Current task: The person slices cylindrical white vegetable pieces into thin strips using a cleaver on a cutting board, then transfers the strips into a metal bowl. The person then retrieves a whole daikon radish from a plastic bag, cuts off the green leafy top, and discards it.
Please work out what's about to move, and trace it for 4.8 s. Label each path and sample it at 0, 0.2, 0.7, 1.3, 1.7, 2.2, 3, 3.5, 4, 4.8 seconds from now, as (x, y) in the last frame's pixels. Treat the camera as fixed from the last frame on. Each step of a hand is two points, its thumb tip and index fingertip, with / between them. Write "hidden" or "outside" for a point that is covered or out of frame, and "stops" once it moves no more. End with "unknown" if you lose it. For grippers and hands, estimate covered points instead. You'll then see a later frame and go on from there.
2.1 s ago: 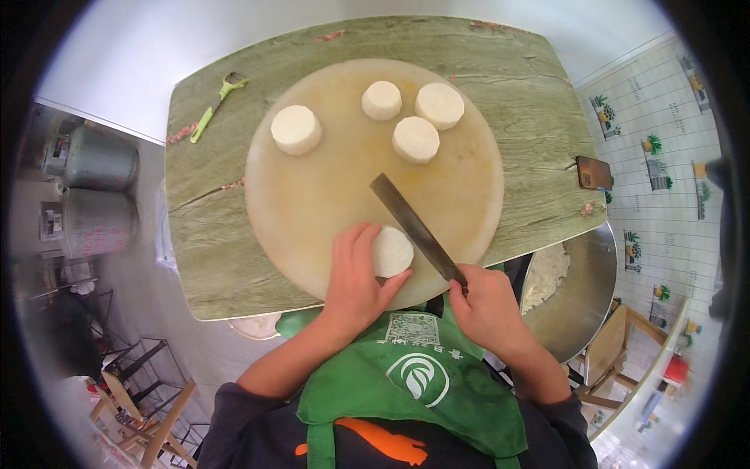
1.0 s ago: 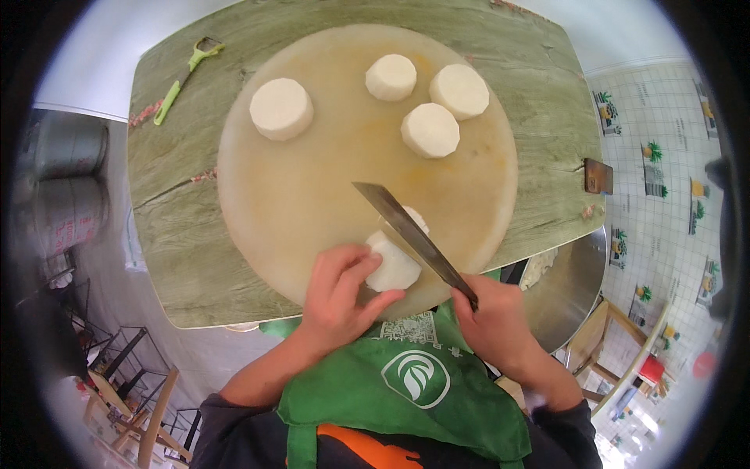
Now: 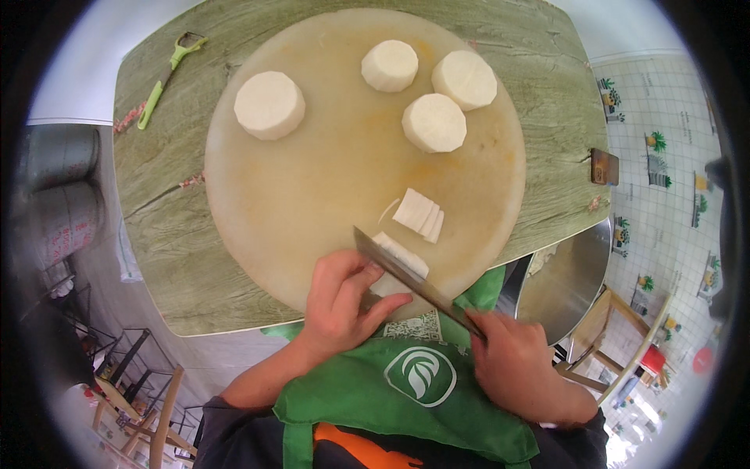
cleaver with wooden handle: (416, 281) (393, 237) (411, 289) (394, 293) (367, 261) (395, 298) (386, 259) (476, 242) (426, 248) (520, 330)
peeled white radish chunk: (395, 263) (393, 262) (394, 255) (392, 248) (393, 245) (390, 243) (399, 235) (407, 225) (424, 205) hidden
left hand: (400, 295)/(376, 266) (400, 295)/(378, 264) (393, 295)/(375, 270) (388, 293)/(371, 274) (388, 293)/(372, 279) (378, 291)/(367, 279) (381, 289)/(366, 277) (408, 266)/(410, 193) (437, 234)/(436, 183) (579, 274)/(589, 256)
right hand: (472, 340)/(468, 314) (441, 299)/(438, 277) (472, 351)/(470, 325) (457, 344)/(455, 325) (429, 318)/(426, 299) (455, 351)/(452, 331) (432, 320)/(438, 306) (466, 275)/(463, 276) (408, 278)/(410, 279) (509, 342)/(502, 342)

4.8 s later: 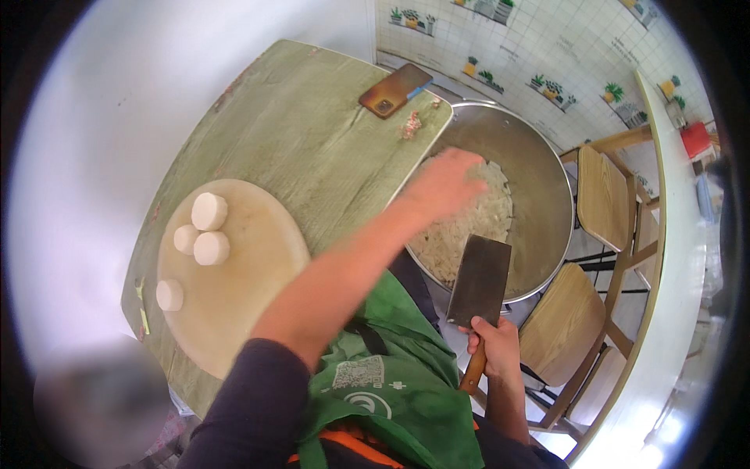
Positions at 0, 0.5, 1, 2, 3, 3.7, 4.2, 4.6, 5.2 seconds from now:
cleaver with wooden handle: (479, 293) (453, 245) (289, 296) (277, 337) (251, 337) (255, 344) (261, 357) (257, 349) (265, 360)
peeled white radish chunk: (211, 249) (215, 250) (250, 332) (256, 329) (254, 332) (256, 334) stops
left hand: (482, 188)/(478, 161) (229, 272)/(211, 245) (272, 340)/(243, 325) (266, 362)/(261, 347) (265, 365)/(259, 352) (264, 369)/(259, 356) (264, 377)/(261, 368) (265, 374)/(261, 361) (267, 376)/(264, 363)
right hand: (475, 315)/(471, 319) (452, 282)/(451, 284) (334, 317)/(330, 307) (315, 352)/(297, 330) (296, 350)/(288, 338) (296, 359)/(286, 342) (301, 363)/(284, 343) (297, 363)/(293, 352) (302, 368)/(297, 358)

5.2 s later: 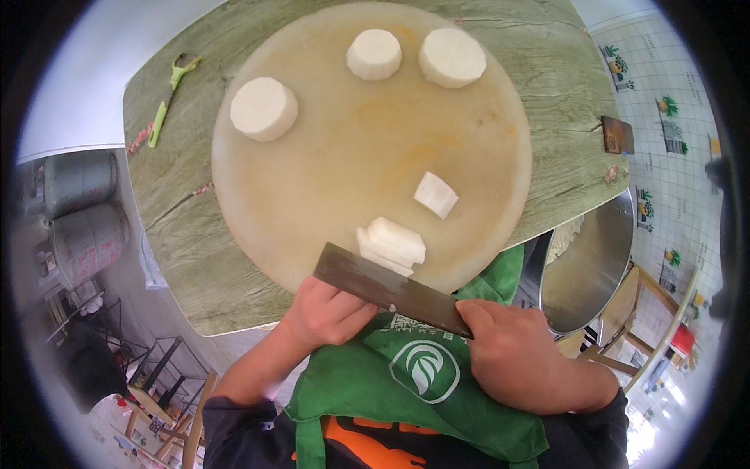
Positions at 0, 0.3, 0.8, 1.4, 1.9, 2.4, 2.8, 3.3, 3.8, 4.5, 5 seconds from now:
cleaver with wooden handle: (393, 293) (366, 265) (365, 274) (512, 182) (511, 177) (515, 180) (516, 181) (513, 179) (505, 177) (499, 169) (490, 163)
left hand: (361, 303)/(378, 290) (365, 301)/(377, 287) (360, 301)/(372, 290) (411, 210)/(425, 197) (402, 199)/(414, 182) (414, 195)/(429, 180) (397, 197)/(412, 182) (391, 189)/(411, 168) (373, 210)/(381, 193) (346, 222)/(381, 190) (352, 204)/(371, 199)
right hand: (470, 336)/(468, 320) (444, 311)/(440, 296) (441, 320)/(445, 312) (502, 236)/(502, 238) (500, 227)/(499, 228) (500, 227)/(500, 229) (500, 226)/(499, 228) (498, 227)/(497, 228) (491, 225)/(492, 227) (488, 225)/(487, 217) (480, 216)/(481, 213)

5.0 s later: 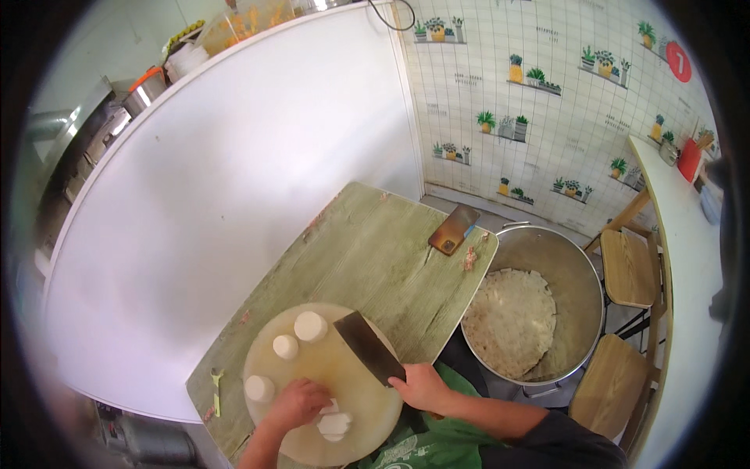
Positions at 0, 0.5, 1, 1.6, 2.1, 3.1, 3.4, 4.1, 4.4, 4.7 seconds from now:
cleaver with wooden handle: (373, 351) (382, 351) (391, 345) (379, 374) (375, 393) (363, 391) (377, 403) (369, 409) (353, 408) (356, 412)
peeled white radish chunk: (334, 426) (334, 426) (334, 426) (339, 409) (340, 411) (331, 411) (329, 409) stops
left hand: (324, 412)/(329, 406) (325, 404)/(329, 397) (334, 413)/(337, 399) (362, 422)/(332, 394) (375, 415)/(332, 398) (375, 424)/(336, 408) (372, 424)/(338, 412) (370, 424)/(343, 416) (368, 425)/(345, 418) (370, 427)/(347, 421)
right hand: (388, 380)/(397, 376) (396, 380)/(405, 376) (401, 372)/(407, 374) (408, 394)/(413, 388) (409, 410)/(409, 402) (393, 408)/(394, 403) (407, 418)/(405, 411) (400, 423)/(397, 417) (385, 419)/(386, 413) (391, 427)/(388, 418)

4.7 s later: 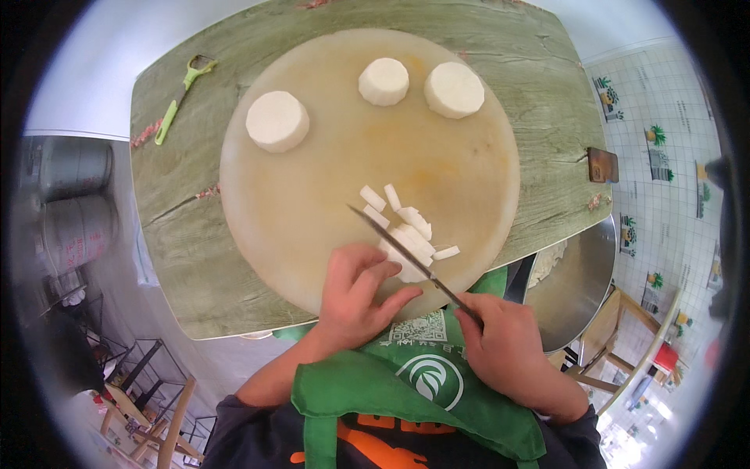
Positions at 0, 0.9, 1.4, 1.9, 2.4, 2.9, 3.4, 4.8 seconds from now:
cleaver with wooden handle: (410, 258) (407, 276) (404, 279) (409, 231) (435, 216) (492, 236) (426, 264) (541, 312)
peeled white radish chunk: (408, 246) (409, 246) (407, 245) (416, 252) (433, 291) (458, 351) (458, 351) (584, 285)
left hand: (409, 289)/(393, 267) (400, 287)/(388, 278) (398, 287)/(389, 278) (388, 270)/(377, 254) (438, 264)/(440, 256) (258, 330)/(253, 330) (274, 318)/(239, 307) (565, 285)/(572, 274)
right hand: (458, 321)/(459, 304) (456, 330)/(455, 310) (448, 330)/(451, 320) (453, 292)/(452, 268) (451, 288)/(447, 280) (483, 283)/(479, 297) (471, 301)/(481, 285) (536, 320)/(533, 318)

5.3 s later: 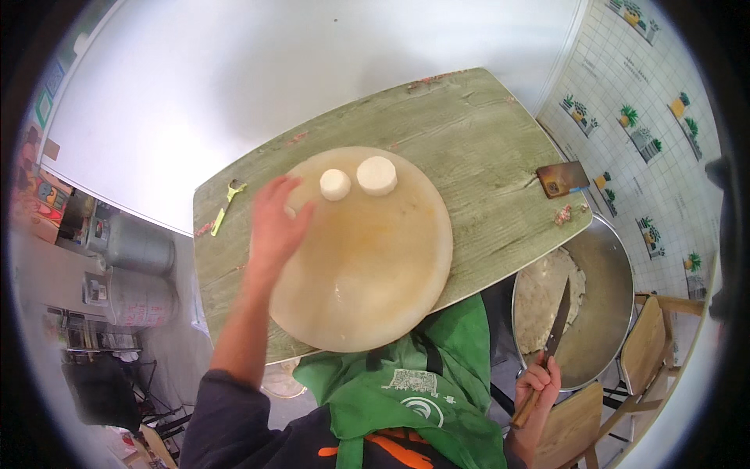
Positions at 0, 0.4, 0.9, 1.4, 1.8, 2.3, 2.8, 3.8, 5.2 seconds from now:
cleaver with wooden handle: (554, 334) (412, 259) (399, 275) (386, 326) (347, 290) (377, 325) (373, 328) (347, 303) (363, 311)
peeled white radish chunk: (313, 234) (343, 247) (366, 301) (368, 303) (369, 304) (371, 305) (373, 306) (371, 299) (367, 296)
left hand: (311, 210)/(303, 186) (334, 278)/(322, 248) (374, 325)/(364, 301) (353, 333)/(363, 322) (361, 326)/(364, 317) (350, 338)/(361, 325) (345, 344)/(358, 331) (351, 337)/(360, 322) (353, 334)/(356, 322)
right hand: (552, 357)/(545, 351) (442, 303)/(443, 305) (436, 305)/(428, 289) (447, 355)/(433, 322) (401, 325)/(396, 299) (432, 359)/(423, 321) (427, 353)/(418, 323) (401, 341)/(396, 323) (393, 337)/(395, 331)

